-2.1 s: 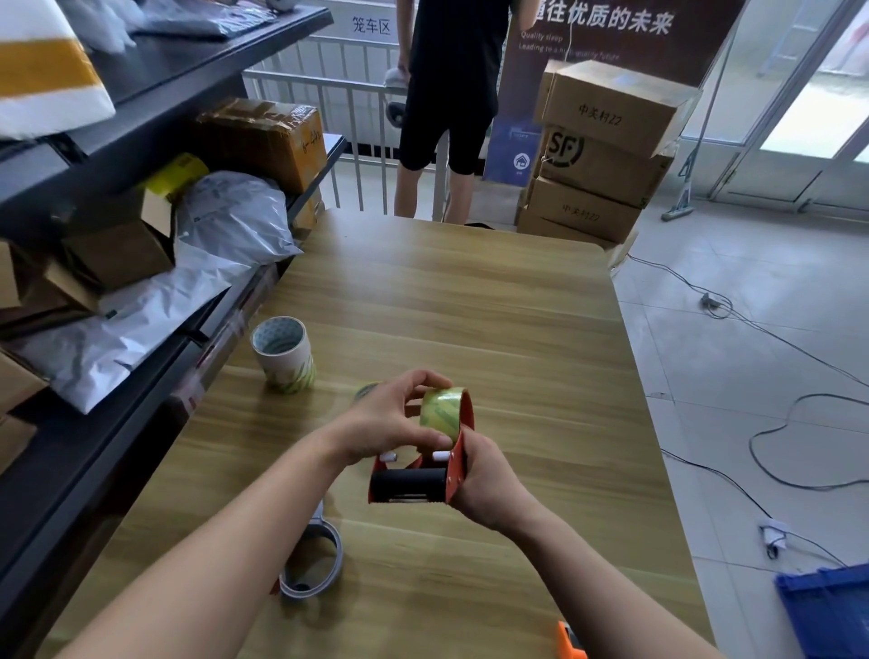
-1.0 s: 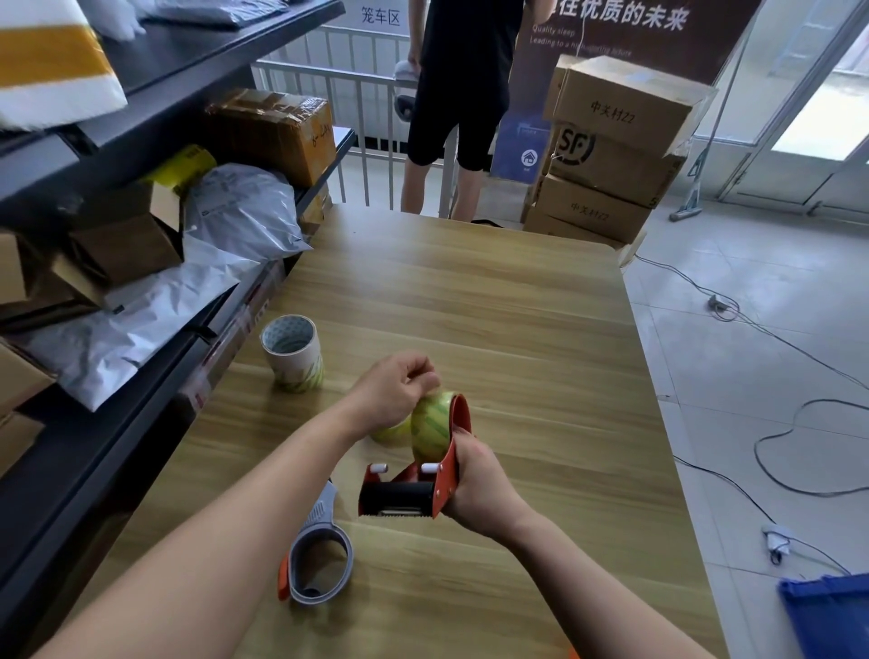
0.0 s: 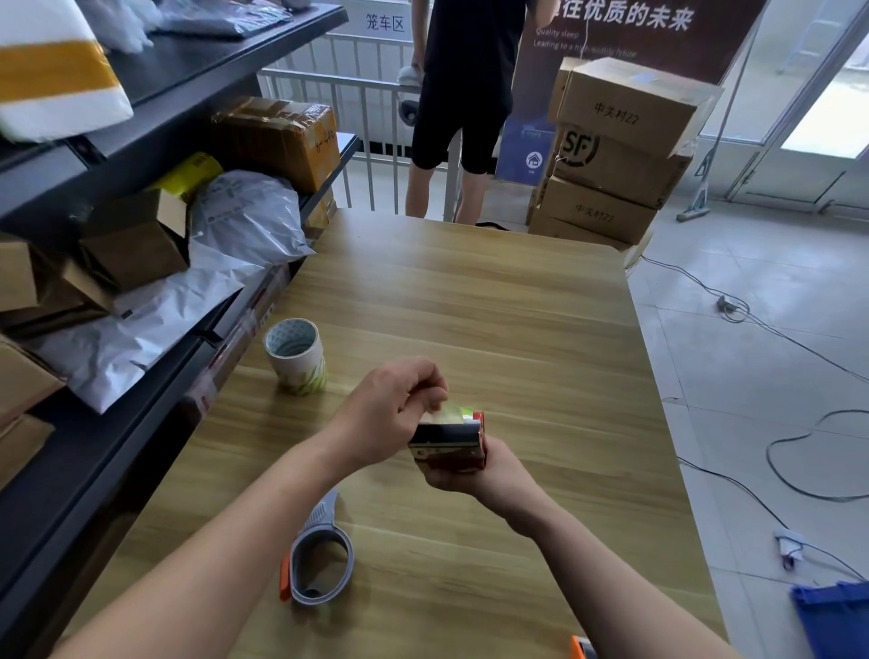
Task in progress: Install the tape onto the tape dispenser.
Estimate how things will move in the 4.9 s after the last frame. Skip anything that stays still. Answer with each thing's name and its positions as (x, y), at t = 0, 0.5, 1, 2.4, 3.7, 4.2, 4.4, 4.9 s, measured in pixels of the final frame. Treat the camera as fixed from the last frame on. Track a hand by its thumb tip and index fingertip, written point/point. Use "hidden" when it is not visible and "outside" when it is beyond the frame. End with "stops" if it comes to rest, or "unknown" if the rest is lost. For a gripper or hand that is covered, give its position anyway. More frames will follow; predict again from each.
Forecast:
red tape dispenser with yellow-green tape: (449, 440) (451, 444) (454, 460) (460, 476) (488, 455) (495, 466) (492, 477) (478, 521)
left hand: (438, 390)/(441, 398) (436, 384)/(439, 391) (423, 330)/(428, 343) (376, 263)/(385, 281) (484, 458)/(486, 467) (488, 535)/(483, 541) (471, 550)/(475, 557) (421, 655)/(427, 609)
right hand: (425, 480)/(424, 448) (428, 485)/(426, 461) (435, 491)/(436, 474) (439, 494)/(456, 475) (491, 459)/(470, 455) (505, 442)/(464, 451) (475, 486)/(461, 481) (454, 544)/(457, 537)

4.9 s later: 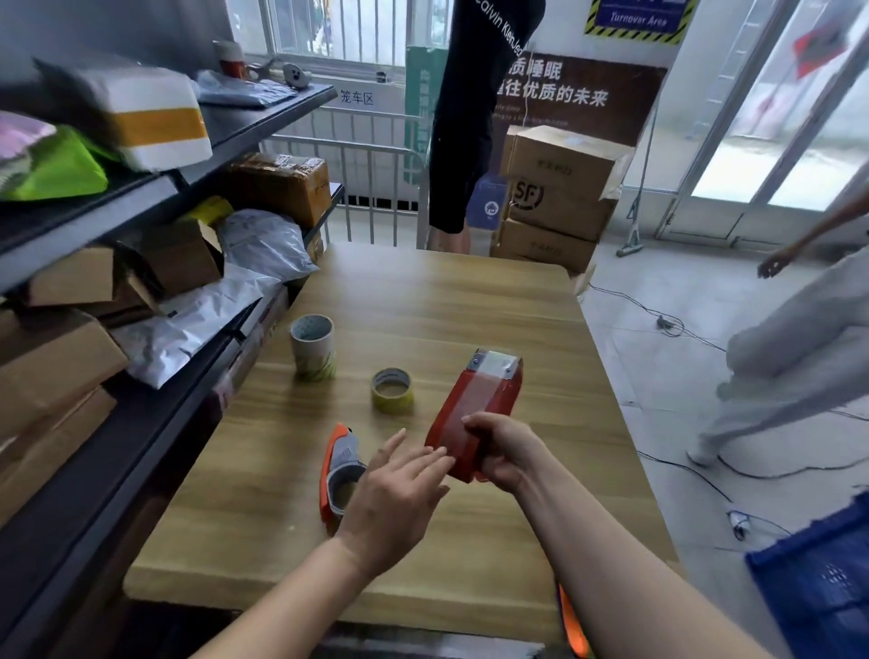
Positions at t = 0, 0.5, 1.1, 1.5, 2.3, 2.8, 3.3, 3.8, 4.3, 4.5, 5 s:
red tape dispenser with yellow-green tape: (475, 412) (481, 441) (511, 460) (501, 472) (479, 545) (490, 573) (487, 580) (482, 570) stops
left hand: (445, 490)/(447, 460) (463, 495)/(442, 482) (486, 515)/(470, 497) (461, 491)/(457, 503) (461, 578)/(465, 582) (469, 610)/(483, 613) (467, 611)/(478, 617) (463, 603)/(463, 621) (455, 605)/(463, 540) (462, 616)/(468, 538) (461, 611)/(466, 537)
right hand: (460, 430)/(462, 423) (446, 460)/(453, 450) (490, 455)/(475, 471) (484, 451)/(458, 477) (509, 569)/(497, 554) (503, 590)/(506, 586) (499, 595)/(500, 588) (508, 575)/(507, 572) (523, 538)/(510, 560) (508, 537)/(491, 558) (500, 530)/(487, 559)

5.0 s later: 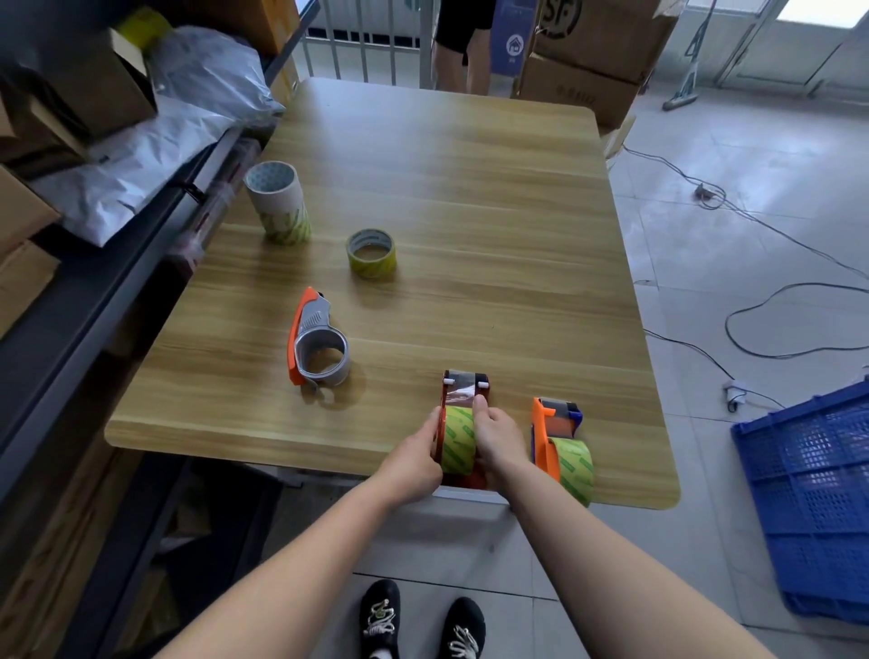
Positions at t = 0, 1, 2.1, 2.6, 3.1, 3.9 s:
red tape dispenser with yellow-green tape: (462, 429) (459, 375) stops
orange and gray tape dispenser: (318, 344) (312, 339) (415, 257) (425, 263) (411, 213) (384, 169)
yellowish clear tape roll: (372, 254) (372, 254) (372, 254) (372, 265) (373, 238) (364, 205)
left hand: (430, 465)/(441, 400) (289, 368)/(281, 347) (366, 276)/(365, 264) (372, 282)/(370, 274) (362, 252)/(374, 247) (361, 239)/(348, 215)
right hand: (477, 394)/(463, 421) (306, 346)/(321, 342) (407, 245)/(404, 258) (421, 251)/(415, 262) (406, 208)/(400, 220) (385, 163)/(386, 182)

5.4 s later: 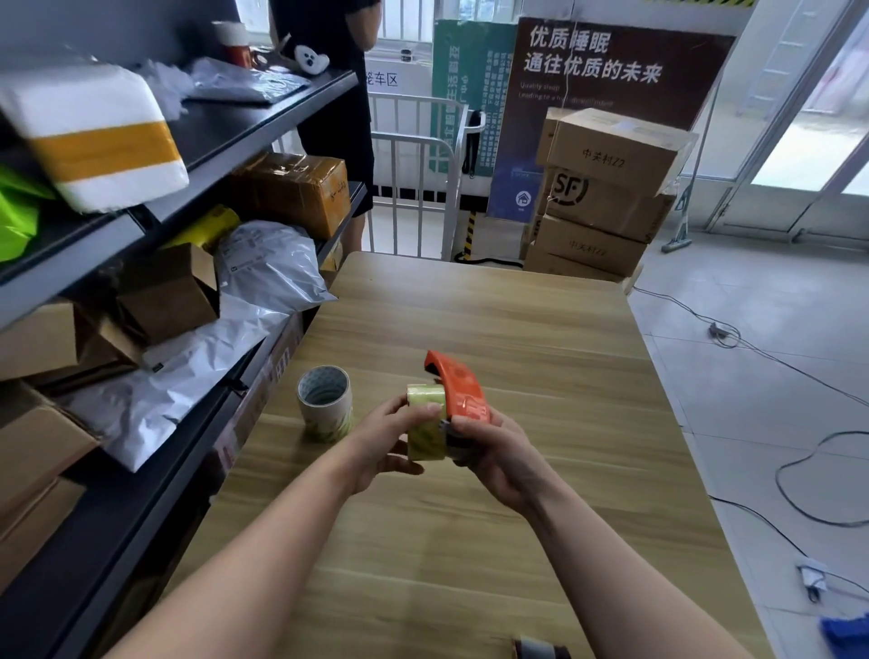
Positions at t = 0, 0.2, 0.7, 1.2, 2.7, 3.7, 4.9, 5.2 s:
orange and gray tape dispenser: (460, 402) (459, 414) (450, 411) (451, 410) (442, 375) (421, 431) (411, 440) (412, 439)
yellowish clear tape roll: (426, 421) (418, 423) (417, 427) (419, 424) (421, 420) (414, 398) (418, 393) (418, 392)
left hand: (442, 411)/(439, 404) (430, 413)/(433, 404) (428, 426)/(421, 401) (435, 426)/(424, 397) (446, 390)/(441, 373) (414, 432)/(421, 377) (414, 419)/(419, 365) (413, 408)/(418, 364)
right hand: (448, 417)/(442, 408) (469, 387)/(447, 402) (459, 393)/(443, 398) (467, 392)/(443, 397) (442, 401)/(418, 390) (396, 480)/(392, 437) (404, 451)/(407, 431) (401, 454)/(404, 429)

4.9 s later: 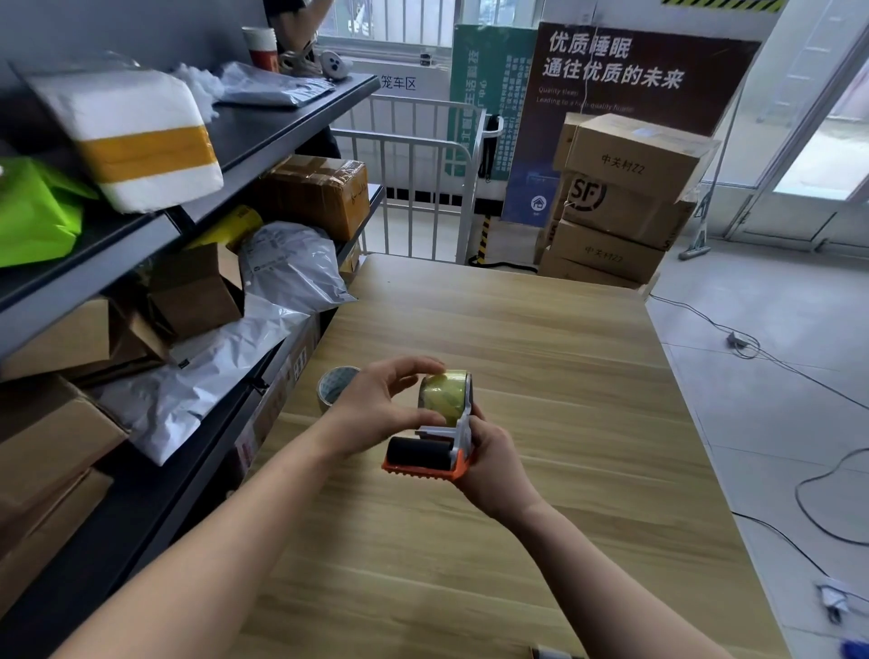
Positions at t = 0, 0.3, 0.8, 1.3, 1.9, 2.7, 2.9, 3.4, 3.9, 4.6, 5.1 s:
orange and gray tape dispenser: (434, 443) (435, 442) (439, 434) (435, 434) (454, 422) (449, 378) (445, 373) (462, 372) (451, 396) (445, 410) (439, 382)
yellowish clear tape roll: (444, 397) (444, 396) (448, 396) (439, 397) (416, 421) (411, 409) (416, 401) (439, 407) (430, 426) (416, 428) (410, 421)
left hand: (440, 422)/(445, 369) (439, 411)/(444, 368) (438, 404)/(447, 374) (431, 359)/(430, 367) (400, 331)/(433, 379) (435, 362)/(431, 390) (424, 348)/(431, 403) (438, 417)/(442, 398) (429, 413)/(423, 404) (439, 401)/(419, 400) (410, 379)/(425, 369)
right hand: (428, 454)/(430, 434) (424, 457)/(427, 431) (421, 463)/(425, 425) (422, 469)/(419, 426) (422, 472)/(412, 438) (422, 458)/(431, 391) (421, 444)/(433, 395) (442, 420)/(438, 398) (445, 420)/(441, 418) (443, 423)/(429, 426) (442, 415)/(434, 419)

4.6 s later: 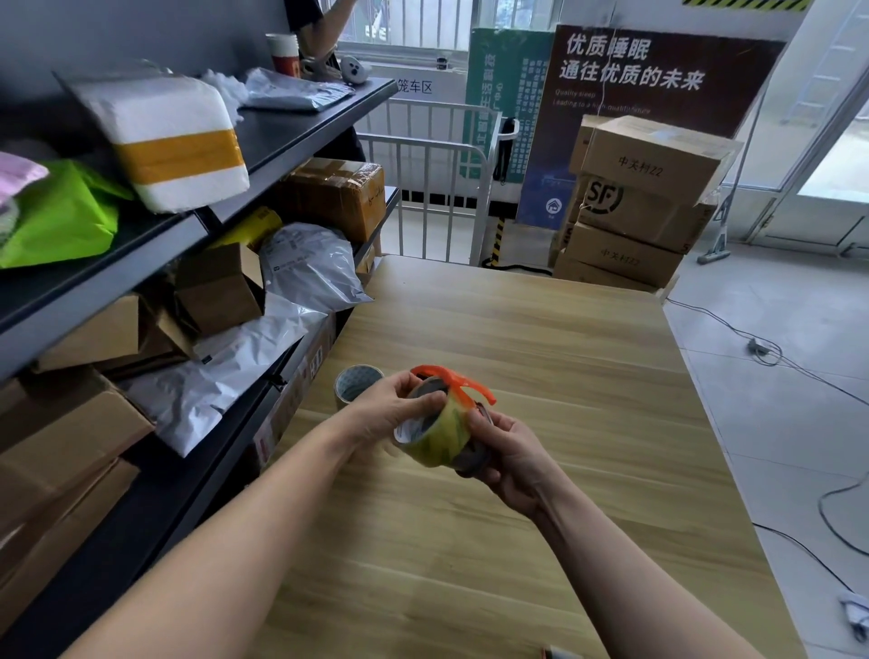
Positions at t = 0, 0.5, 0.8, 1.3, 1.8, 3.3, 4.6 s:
orange and gray tape dispenser: (462, 408) (455, 381) (481, 377) (473, 348) (482, 347) (484, 341) (500, 350)
yellowish clear tape roll: (433, 425) (427, 419) (411, 378) (412, 370) (423, 366) (423, 386) (448, 378)
left hand: (456, 399)/(435, 399) (427, 377)/(442, 368) (406, 340)/(405, 365) (392, 387)/(406, 378) (403, 387)/(411, 390) (433, 352)/(428, 347) (454, 330)/(454, 358)
right hand: (460, 421)/(446, 424) (458, 414)/(450, 417) (483, 385)/(468, 391) (468, 373)/(454, 382) (477, 370)/(459, 379) (480, 372)/(466, 375) (505, 373)/(487, 381)

